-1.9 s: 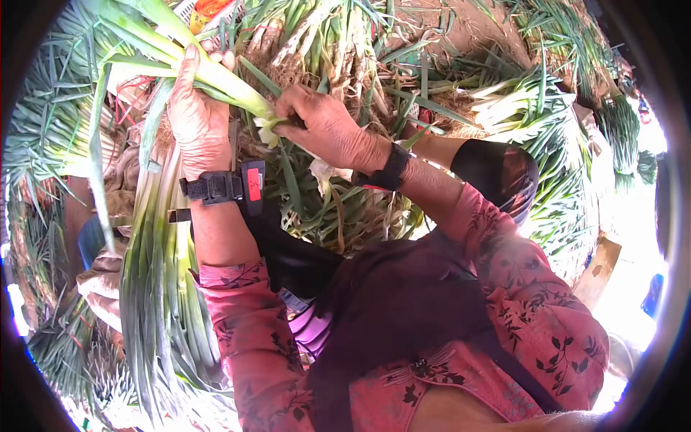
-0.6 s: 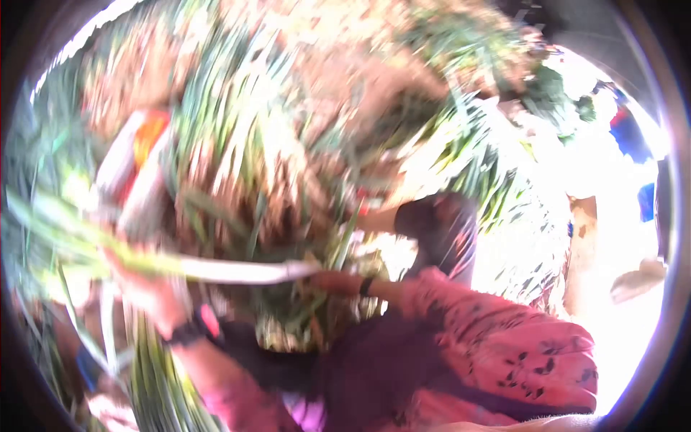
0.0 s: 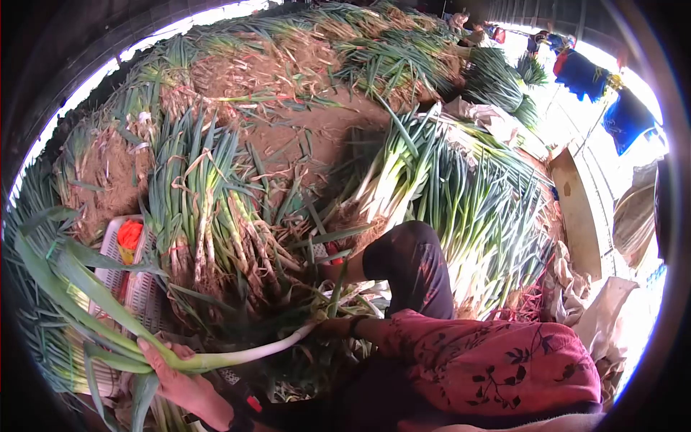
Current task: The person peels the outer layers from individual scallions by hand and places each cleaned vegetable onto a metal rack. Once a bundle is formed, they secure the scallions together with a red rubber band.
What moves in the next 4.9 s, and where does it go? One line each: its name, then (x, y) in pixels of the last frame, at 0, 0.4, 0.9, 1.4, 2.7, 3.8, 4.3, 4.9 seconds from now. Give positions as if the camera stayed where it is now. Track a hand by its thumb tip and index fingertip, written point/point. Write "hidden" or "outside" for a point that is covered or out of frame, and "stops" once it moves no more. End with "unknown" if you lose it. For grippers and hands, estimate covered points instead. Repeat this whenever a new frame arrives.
long scallion with green leaves: (205, 362) (190, 354) (193, 354) (182, 347) (189, 316) hidden outside outside
left hand: (142, 341)/(153, 341) (110, 341)/(116, 330) (112, 338)/(119, 331) (147, 313)/(149, 321) (159, 300)/(171, 298) unknown
right hand: (320, 334)/(311, 331) (322, 346)/(308, 344) (309, 347)/(304, 341) (270, 377)/(274, 367) (331, 277)/(320, 259) (131, 393)/(125, 389) (155, 355)/(150, 360) (160, 361)/(160, 360)

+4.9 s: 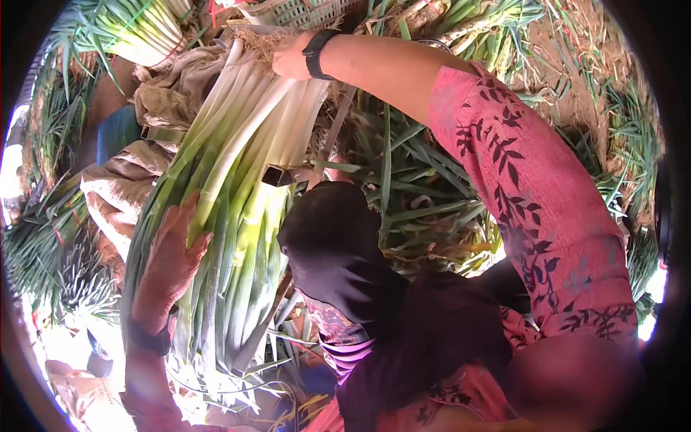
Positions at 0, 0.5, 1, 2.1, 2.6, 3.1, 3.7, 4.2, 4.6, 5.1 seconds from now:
long scallion with green leaves: (216, 178) (200, 191) (205, 208) (172, 161) (172, 174) (165, 162) (172, 168) (201, 179) hidden hidden
left hand: (201, 237)/(193, 194) (187, 259)/(177, 218) (206, 252)/(188, 209) (150, 190)/(149, 178) (159, 186)/(167, 187) (150, 186)/(141, 185) (157, 206)/(157, 170) (196, 232)/(188, 191) (223, 227)/(211, 192) (244, 130)/(254, 94)
right hand: (296, 67)/(294, 65) (263, 86)/(249, 81) (279, 96)/(264, 95) (226, 72)/(209, 66) (223, 86)/(206, 76) (214, 82)/(204, 80) (230, 77)/(225, 78) (262, 92)/(262, 90) (272, 109)/(272, 103) (340, 140)/(331, 127)

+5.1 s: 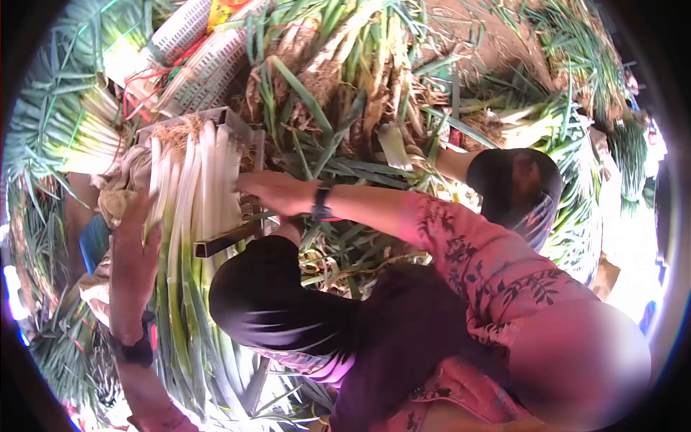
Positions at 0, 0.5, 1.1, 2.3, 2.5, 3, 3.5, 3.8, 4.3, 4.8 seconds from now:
long scallion with green leaves: hidden hidden hidden (435, 129) (456, 121) (488, 169) (442, 137) (330, 174) (278, 132) (222, 155)
left hand: (159, 229)/(156, 200) (346, 59)/(341, 44) (376, 166)/(376, 150) outside (382, 393)/(376, 378) (490, 137)/(486, 111) (374, 214)/(380, 184) (250, 107)/(239, 59) (219, 102)/(217, 75) (154, 144)/(173, 98)
right hand: (252, 195)/(242, 188) (363, 263)/(364, 260) (337, 39)/(332, 44) (407, 179)/(398, 171) (419, 200)/(421, 208) (443, 278)/(440, 269) (426, 274)/(415, 260) (378, 257)/(360, 236) (329, 109)/(321, 103) (413, 217)/(399, 206)

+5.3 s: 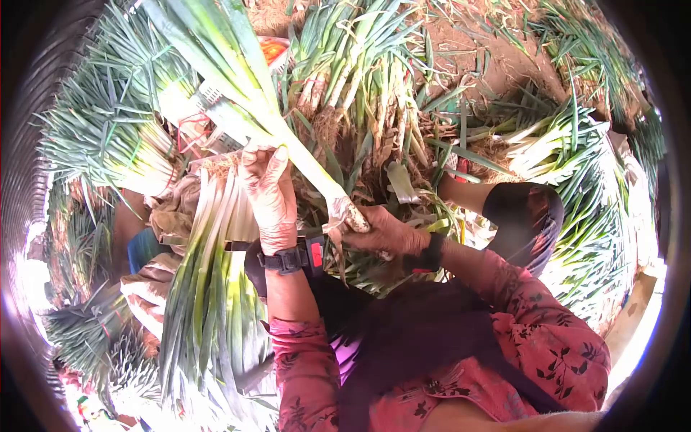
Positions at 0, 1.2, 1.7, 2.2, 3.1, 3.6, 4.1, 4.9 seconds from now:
long scallion with green leaves: (283, 135) (330, 77) (340, 119) (460, 108) (263, 133) (221, 143) (232, 160) (231, 171)
left hand: (283, 153)/(264, 136) (375, 223)/(369, 214) (335, 112)/(350, 101) (435, 140)/(444, 69) (225, 145)/(267, 114) (207, 139)/(242, 131) (207, 154)/(244, 148) (220, 159)/(221, 151)
right hand: (344, 239)/(337, 224) (394, 163)/(402, 146) (397, 255)/(396, 247) (483, 297)/(474, 295) (375, 237)/(373, 213) (321, 221)/(321, 202) (316, 176)/(314, 178) (310, 211)/(304, 195)

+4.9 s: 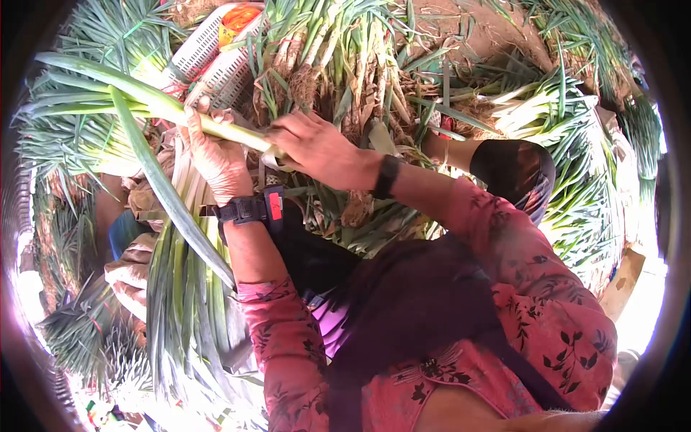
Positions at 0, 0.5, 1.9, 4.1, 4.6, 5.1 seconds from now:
long scallion with green leaves: (200, 122) (181, 150) (187, 107) (171, 300) (132, 256) (148, 222)
left hand: (188, 111)/(190, 104) (153, 142)/(162, 136) (182, 110)/(184, 84) unknown
right hand: (286, 161)/(279, 143) (389, 193)/(382, 188) (312, 142)/(314, 132) (212, 214)/(206, 206) (172, 174)/(161, 168) (169, 150)/(161, 151)

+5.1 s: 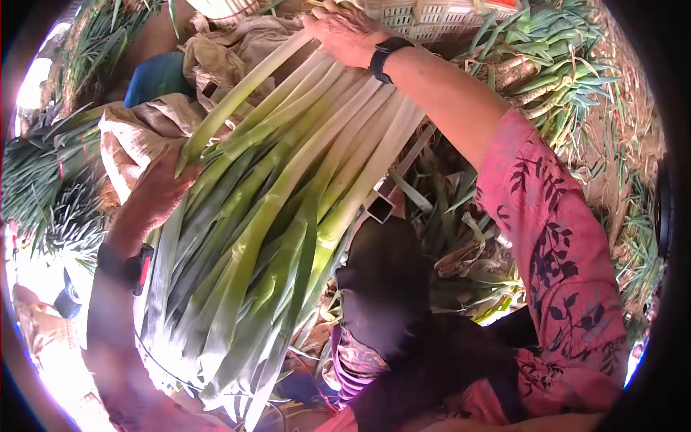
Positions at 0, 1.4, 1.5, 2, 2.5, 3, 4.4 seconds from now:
long scallion with green leaves: (221, 111) (246, 113) (245, 114) (258, 108) stops
left hand: (198, 168)/(190, 148) (232, 136)/(230, 135) (231, 137)/(230, 135) (236, 135)/(229, 136) (233, 135)/(227, 137) (233, 132)/(227, 134) (219, 118)/(217, 91)
right hand: (331, 32)/(318, 23) (292, 79)/(283, 69) (287, 80)/(279, 69) (345, 37)/(341, 34) (342, 15)/(340, 15) (350, 25)/(345, 20) (468, 290)/(468, 286)

